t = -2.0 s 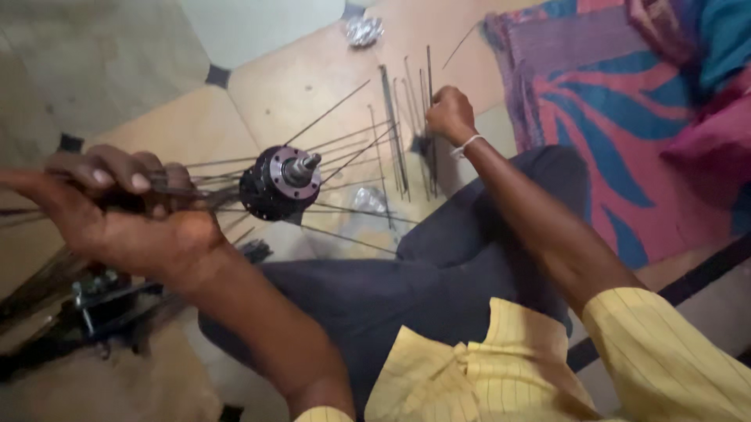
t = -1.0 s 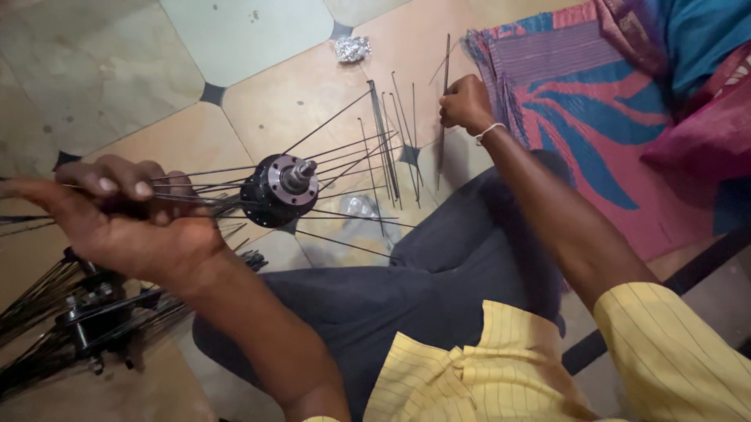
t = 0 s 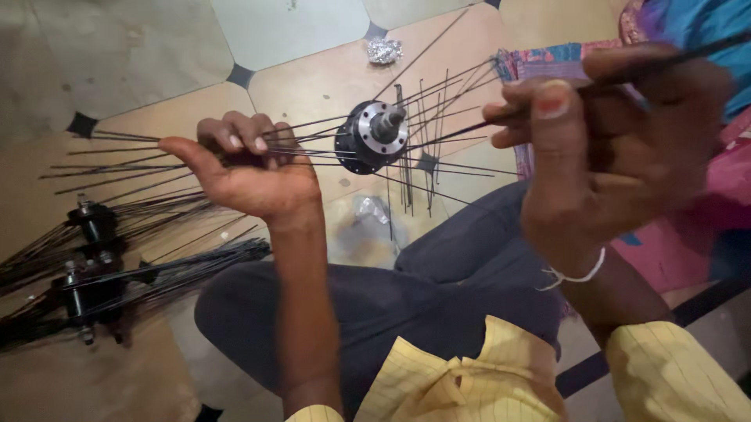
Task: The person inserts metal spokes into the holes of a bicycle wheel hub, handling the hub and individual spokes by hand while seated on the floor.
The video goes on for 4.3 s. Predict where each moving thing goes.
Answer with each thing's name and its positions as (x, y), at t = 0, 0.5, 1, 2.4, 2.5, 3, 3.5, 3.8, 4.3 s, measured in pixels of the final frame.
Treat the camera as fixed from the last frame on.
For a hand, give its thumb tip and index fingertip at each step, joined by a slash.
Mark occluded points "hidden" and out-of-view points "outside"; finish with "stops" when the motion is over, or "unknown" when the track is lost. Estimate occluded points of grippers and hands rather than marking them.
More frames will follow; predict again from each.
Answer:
black wheel hub with spokes: (372, 137) (373, 137) (374, 136) (374, 136) (375, 136) (366, 142) (353, 145) (343, 152) (300, 160)
small bunch of black spokes: (569, 90) (567, 86) (545, 82) (542, 83) (518, 87) hidden hidden hidden hidden
left hand: (159, 149)/(229, 153) (162, 142)/(231, 149) (161, 141)/(231, 150) (148, 132)/(227, 140) (153, 133)/(229, 140) (144, 134)/(221, 140) (144, 144)/(210, 156) (118, 157)/(201, 166) (80, 171)/(153, 183)
right hand: (563, 89)/(586, 72) (547, 83)/(588, 69) (510, 88)/(536, 62) (448, 98)/(470, 91) (418, 122)/(437, 93) (386, 177)/(355, 101) (361, 179)/(356, 109) (437, 76)/(431, 65) (448, 122)/(452, 121)

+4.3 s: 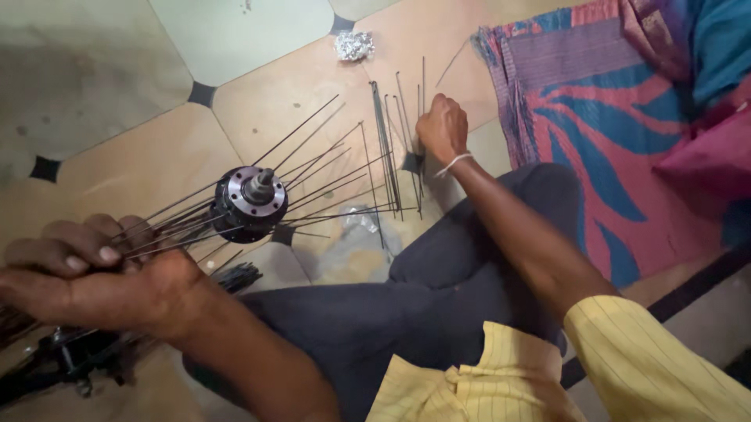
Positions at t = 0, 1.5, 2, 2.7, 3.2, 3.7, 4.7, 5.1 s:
black wheel hub with spokes: (250, 204) (269, 192) (266, 203) (283, 202) (276, 215) (271, 216) (321, 221) (325, 221)
black metal spoke: (424, 117) (421, 100) (428, 137) (418, 140) (428, 148) (462, 177) (483, 238) (486, 243)
left hand: outside/(76, 268) (22, 234)/(96, 243) outside/(94, 256) outside/(114, 247) outside/(99, 263) outside/(111, 233) (46, 198)/(144, 223) (52, 195)/(153, 224)
right hand: (431, 115)/(435, 112) (420, 85)/(426, 77) (439, 165)/(433, 161) (412, 135)/(418, 119) (462, 68)/(457, 60) (544, 171)/(527, 151) (521, 256)/(509, 213) (500, 251)/(489, 213)

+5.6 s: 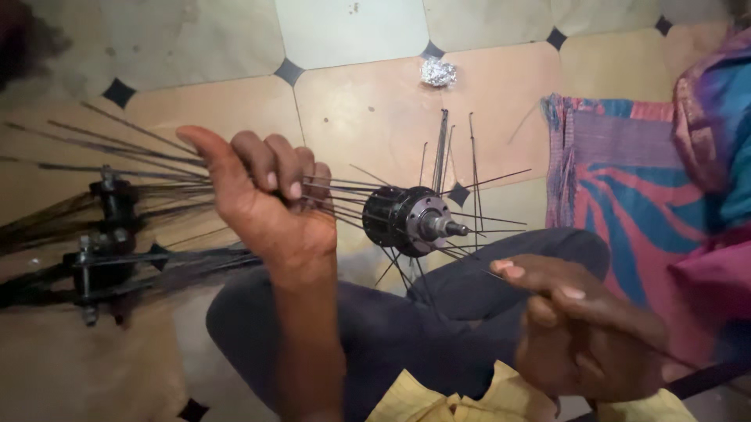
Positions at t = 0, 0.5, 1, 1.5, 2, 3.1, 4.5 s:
black wheel hub with spokes: (406, 220) (402, 231) (357, 218) (351, 200) (390, 196) (389, 180) (382, 164)
black metal spoke: (575, 311) (539, 297) hidden hidden hidden hidden hidden
bunch of black spokes: hidden (436, 191) (436, 191) (462, 168) hidden (542, 296) (536, 286)
left hand: (178, 145)/(256, 189) (164, 146)/(250, 189) (107, 191)/(201, 213) (129, 172)/(203, 210) (144, 172)/(234, 198) (146, 192)/(235, 202) (130, 199)/(217, 208)
right hand: (548, 300)/(570, 273) (497, 282)/(517, 261) (484, 143)/(494, 150) (447, 168)/(453, 159) (591, 167)/(577, 160) (513, 233)/(535, 226) (502, 234)/(525, 232)

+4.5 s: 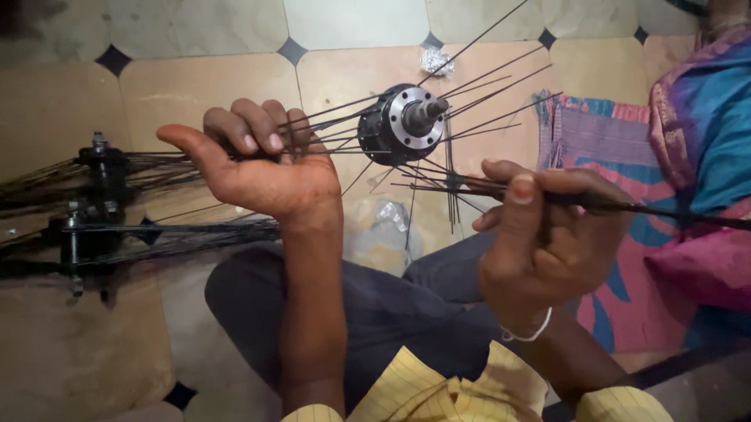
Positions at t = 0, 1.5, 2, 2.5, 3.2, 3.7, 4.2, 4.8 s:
black wheel hub with spokes: (401, 124) (402, 134) (402, 136) (404, 140) (402, 137) (396, 142) (397, 147) (398, 159)
bunch of black spokes: (563, 199) (565, 179) (479, 196) (631, 184) (558, 161) (650, 167) outside (697, 124)
left hand: (156, 137)/(241, 155) (157, 127)/(239, 151) (150, 120)/(241, 148) (155, 117)/(243, 148) (155, 110)/(244, 144) (166, 119)/(243, 144) (168, 114)/(244, 144) (179, 121)/(251, 153)
right hand: (522, 175)/(541, 176) (512, 169)/(532, 170) (470, 199)/(477, 187) (677, 182)/(686, 175) (548, 152)/(555, 130) outside/(741, 153) (581, 106)/(544, 119) (468, 119)/(460, 128)

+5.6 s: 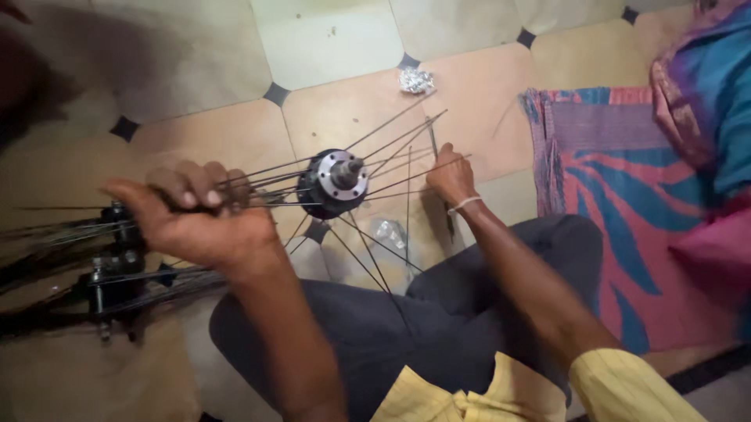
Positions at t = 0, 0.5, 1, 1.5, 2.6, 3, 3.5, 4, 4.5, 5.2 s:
black wheel hub with spokes: (333, 184) (331, 193) (354, 211) (359, 211) (376, 198) (375, 200) (375, 202) (368, 200) (299, 194) (349, 199)
small bunch of black spokes: (441, 173) (650, 84) (534, 149) (492, 171) (518, 276) (504, 240) (524, 275) hidden hidden hidden
black metal spoke: hidden hidden hidden hidden hidden hidden hidden (434, 191) (427, 170) (587, 30)
left hand: (91, 193)/(182, 210) (113, 189)/(179, 206) (152, 174)/(209, 203) (148, 173)/(210, 204) (140, 192)/(219, 210) (141, 192)/(218, 212) (142, 196)/(219, 214) (133, 200)/(211, 216) (24, 239)/(133, 242) (96, 194)/(190, 212)
right hand: (439, 168)/(445, 159) (605, 63)/(602, 72) (494, 152)/(511, 140) (487, 183)/(475, 169) (417, 249)/(432, 249) (408, 236)/(421, 226) (416, 247)/(433, 239) (529, 152)/(536, 139) (422, 181)/(429, 170) (683, 7)/(657, 18)

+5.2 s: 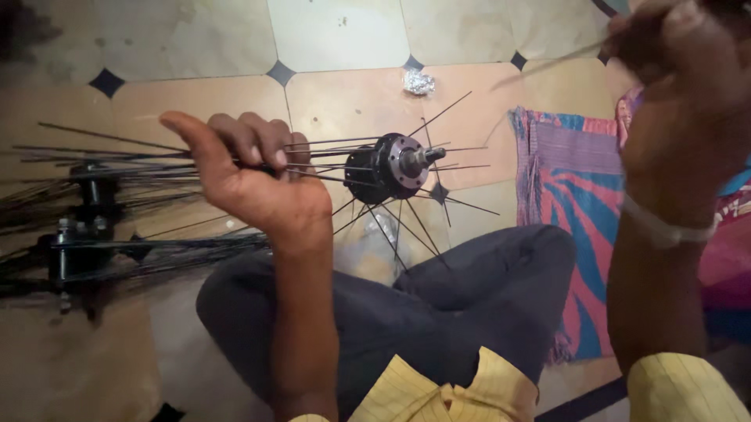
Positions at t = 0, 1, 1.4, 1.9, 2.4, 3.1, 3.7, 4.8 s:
black wheel hub with spokes: (387, 169) (392, 179) (407, 190) (410, 216) (384, 213) (403, 182) (414, 202) (415, 228)
black metal spoke: (399, 200) (399, 200) (399, 200) (399, 200) (385, 214) (429, 248) (507, 310) hidden
black metal spoke: (439, 176) (439, 176) (439, 176) (439, 176) (439, 176) (439, 176) (439, 176) (412, 178)
left hand: (161, 134)/(238, 166) (174, 130)/(248, 164) (199, 121)/(278, 167) (221, 129)/(293, 192) (213, 145)/(260, 181) (250, 111)/(320, 167) (254, 112)/(318, 202) (271, 165)/(253, 119)
right hand: (664, 37)/(646, 44) (380, 207)/(389, 127) (419, 227)/(392, 140) (500, 122)/(484, 111) (388, 203)/(396, 195) (498, 228)/(484, 215) (529, 305)/(511, 263) (412, 186)/(418, 177)

